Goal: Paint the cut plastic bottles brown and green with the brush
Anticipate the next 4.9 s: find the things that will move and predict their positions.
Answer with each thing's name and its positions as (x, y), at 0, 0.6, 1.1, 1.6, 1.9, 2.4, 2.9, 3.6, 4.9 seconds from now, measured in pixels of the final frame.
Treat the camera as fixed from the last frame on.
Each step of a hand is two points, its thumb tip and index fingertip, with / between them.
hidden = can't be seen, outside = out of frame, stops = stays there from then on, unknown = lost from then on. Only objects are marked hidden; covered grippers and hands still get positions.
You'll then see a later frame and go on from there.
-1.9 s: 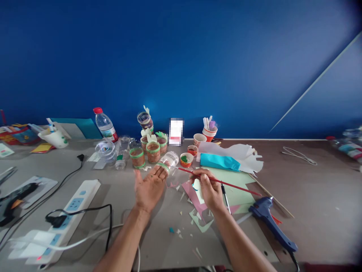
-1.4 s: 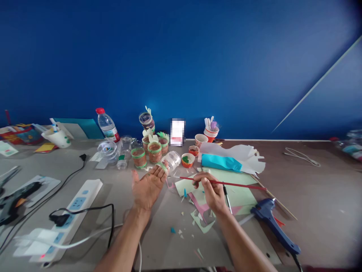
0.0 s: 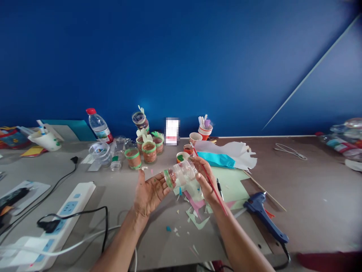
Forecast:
clear cut plastic bottle with green rim: (179, 175) (180, 174) (183, 174) (180, 170) (171, 164) (167, 161) stops
long red paintbrush: (210, 181) (208, 182) (208, 181) (218, 179) (216, 180) (210, 179) (213, 182) (217, 182) (214, 185)
left hand: (143, 169)/(168, 172) (147, 169)/(170, 171) (150, 169)/(177, 174) (144, 169)/(173, 167) (139, 168)/(167, 163) (142, 174)/(164, 165) (142, 175)/(165, 165) (132, 170)/(160, 159) (130, 169)/(158, 158)
right hand: (197, 173)/(195, 159) (194, 172)/(194, 160) (195, 165)/(193, 162) (210, 166)/(205, 155) (208, 168)/(198, 165) (198, 173)/(191, 175) (196, 175)/(189, 178) (203, 176)/(194, 177) (199, 178)/(191, 181)

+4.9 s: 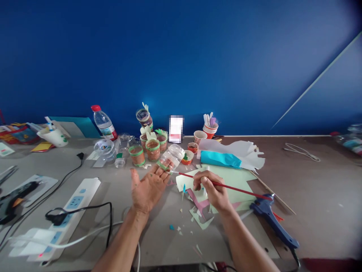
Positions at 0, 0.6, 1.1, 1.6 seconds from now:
long red paintbrush: (219, 185) (219, 182) (226, 173) (221, 165)
left hand: (134, 166)/(162, 156) (133, 166)/(164, 156) (140, 168)/(169, 160) (144, 171)/(171, 161)
right hand: (204, 177)/(196, 180) (207, 175)/(198, 178) (216, 169)/(211, 166) (216, 165)/(211, 165)

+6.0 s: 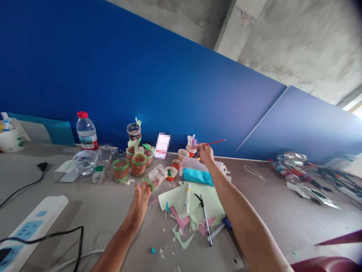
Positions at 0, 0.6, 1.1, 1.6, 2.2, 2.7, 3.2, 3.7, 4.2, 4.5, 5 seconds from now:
clear cut plastic bottle with green rim: (156, 177) (155, 177) (155, 177) (155, 177) (155, 176) (156, 177) (160, 177) (163, 177) stops
long red paintbrush: (207, 144) (214, 150) (196, 150) (188, 152) (195, 150) (209, 166) (199, 184) (200, 186) (200, 187) (203, 186) (210, 185)
left hand: (137, 184)/(155, 176) (136, 183)/(154, 176) (135, 182)/(151, 175) (135, 183)/(152, 175) (135, 183)/(152, 174) (134, 181)/(151, 175) (139, 184)/(157, 179) (140, 183)/(158, 180) (140, 183)/(158, 181) (140, 182)/(159, 180) (140, 181)/(162, 178)
right hand: (200, 144)/(199, 146) (200, 147)/(198, 151) (190, 152)/(187, 156) (184, 154)/(182, 158) (189, 152)/(187, 155) (203, 158)/(201, 163) (196, 180)/(193, 183) (196, 183)/(191, 186) (193, 183)/(189, 187) (196, 183)/(191, 185) (201, 180)/(197, 182)

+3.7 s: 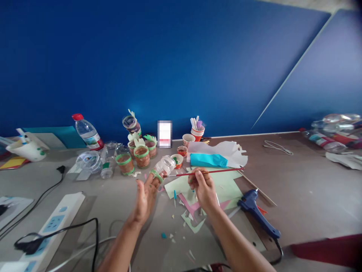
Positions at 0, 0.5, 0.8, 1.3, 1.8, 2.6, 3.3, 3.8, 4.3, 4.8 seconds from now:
long red paintbrush: (204, 172) (204, 173) (208, 172) (216, 170) (205, 175) (217, 171) (216, 171) (218, 170) (221, 168) (171, 156)
left hand: (138, 176)/(159, 171) (138, 177)/(160, 171) (138, 176)/(161, 171) (137, 175)/(162, 169) (134, 174)/(159, 169) (132, 173)/(161, 168) (130, 172)/(158, 167) (129, 172)/(155, 167) stops
right hand: (198, 170)/(194, 173) (196, 170)/(193, 175) (199, 169)/(195, 172) (205, 166)/(202, 168) (194, 174)/(191, 177) (204, 168)/(200, 170) (205, 168)/(201, 170) (208, 167)/(205, 169) (216, 164)/(211, 171) (181, 161)/(172, 159)

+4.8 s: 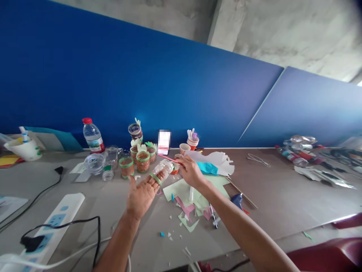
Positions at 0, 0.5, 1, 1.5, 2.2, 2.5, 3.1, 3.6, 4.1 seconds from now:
long red paintbrush: (173, 160) (164, 168) (196, 152) (217, 154) (210, 178) (205, 193) (200, 199) (204, 196) (203, 194)
right hand: (181, 164)/(173, 163) (176, 167)/(171, 169) (193, 164)/(187, 160) (208, 149)/(196, 155) (193, 169)/(187, 171) (185, 179)/(179, 178) (181, 185)/(175, 184) (183, 183)/(177, 182) (184, 182)/(178, 182)

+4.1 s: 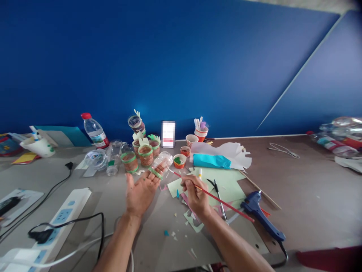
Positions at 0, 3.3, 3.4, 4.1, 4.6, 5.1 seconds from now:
long red paintbrush: (211, 195) (205, 171) (210, 169) stops
right hand: (189, 179)/(182, 179) (197, 165)/(191, 168) (198, 164)/(192, 167) (200, 164)/(194, 166) stops

